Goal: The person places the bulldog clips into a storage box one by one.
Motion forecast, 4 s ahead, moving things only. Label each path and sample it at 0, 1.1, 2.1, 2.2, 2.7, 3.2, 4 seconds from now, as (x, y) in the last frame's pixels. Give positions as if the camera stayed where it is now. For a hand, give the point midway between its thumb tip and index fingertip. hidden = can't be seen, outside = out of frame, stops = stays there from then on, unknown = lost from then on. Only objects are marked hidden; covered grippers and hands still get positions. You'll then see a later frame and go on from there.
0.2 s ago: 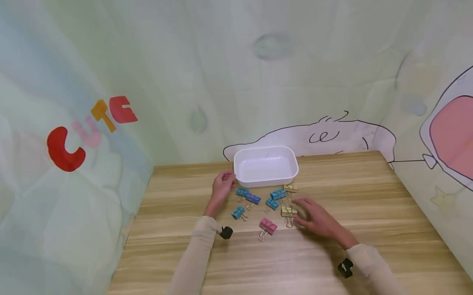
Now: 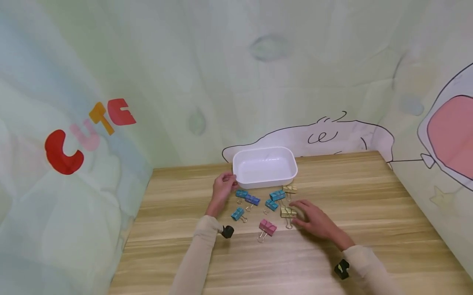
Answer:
large yellow bulldog clip: (288, 212) (290, 214) (291, 189) (291, 181) (276, 168) (268, 165) (268, 176)
right hand: (281, 211) (283, 215) (287, 188) (284, 183) (268, 170) (261, 166) (267, 170)

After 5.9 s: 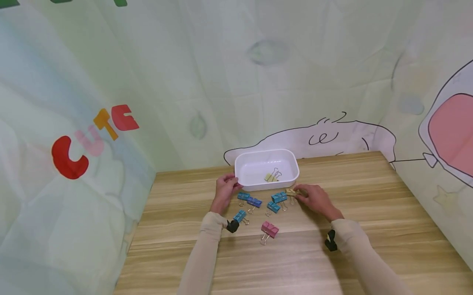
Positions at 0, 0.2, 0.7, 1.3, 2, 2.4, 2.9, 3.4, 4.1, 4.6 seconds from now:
yellow bulldog clip: (291, 192) (291, 192) (294, 193) (285, 186) (267, 170) (261, 163) (259, 157) (257, 156) (259, 177) (259, 177)
right hand: (285, 193) (286, 193) (288, 195) (277, 188) (260, 172) (255, 164) (252, 159) (250, 158) (248, 156) (253, 160)

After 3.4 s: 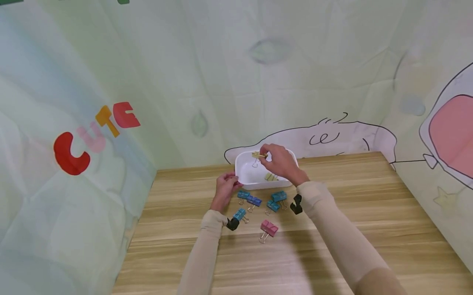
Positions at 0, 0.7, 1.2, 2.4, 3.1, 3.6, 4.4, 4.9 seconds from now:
yellow bulldog clip: (257, 155) (259, 176) stops
right hand: (251, 157) (248, 155) (254, 159) (266, 195) (269, 196) (270, 197) (273, 200) (274, 198)

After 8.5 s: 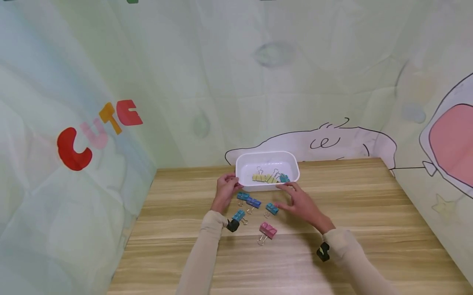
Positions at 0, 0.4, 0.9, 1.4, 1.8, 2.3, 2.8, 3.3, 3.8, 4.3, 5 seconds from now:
small teal bulldog clip: (272, 209) (272, 209) (272, 210) (273, 210) (274, 208) (272, 198) (268, 186) (263, 172) (261, 165) (262, 162) (257, 181)
right hand: (266, 195) (261, 207) (261, 209) (262, 210) (264, 208) (261, 198) (258, 186) (254, 173) (251, 166) (251, 163) (253, 170)

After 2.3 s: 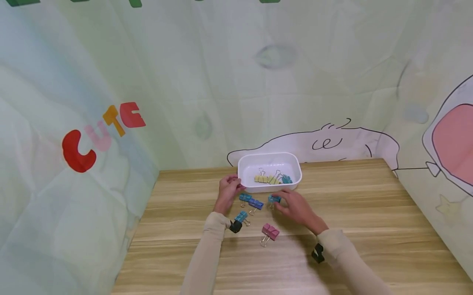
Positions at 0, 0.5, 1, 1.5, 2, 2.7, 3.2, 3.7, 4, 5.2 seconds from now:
small teal bulldog clip: (274, 199) (270, 187) (265, 173) (263, 166) (264, 163) (258, 182) stops
right hand: (264, 199) (260, 187) (256, 174) (253, 167) (253, 164) (256, 172) (258, 185) (258, 203) (257, 218) (259, 232)

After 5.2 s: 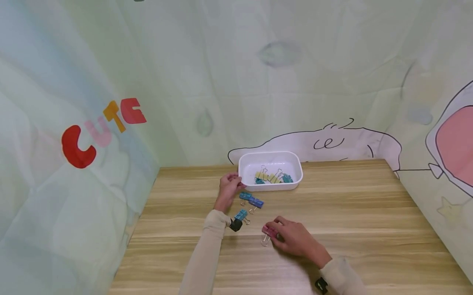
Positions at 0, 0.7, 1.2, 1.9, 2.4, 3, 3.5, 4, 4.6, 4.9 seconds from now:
pink bulldog clip: (270, 231) (273, 229) (273, 221) (273, 201) (274, 176) (273, 163) (274, 161) (275, 161) (278, 163) (268, 180)
right hand: (259, 231) (263, 229) (262, 221) (263, 202) (266, 178) (265, 165) stops

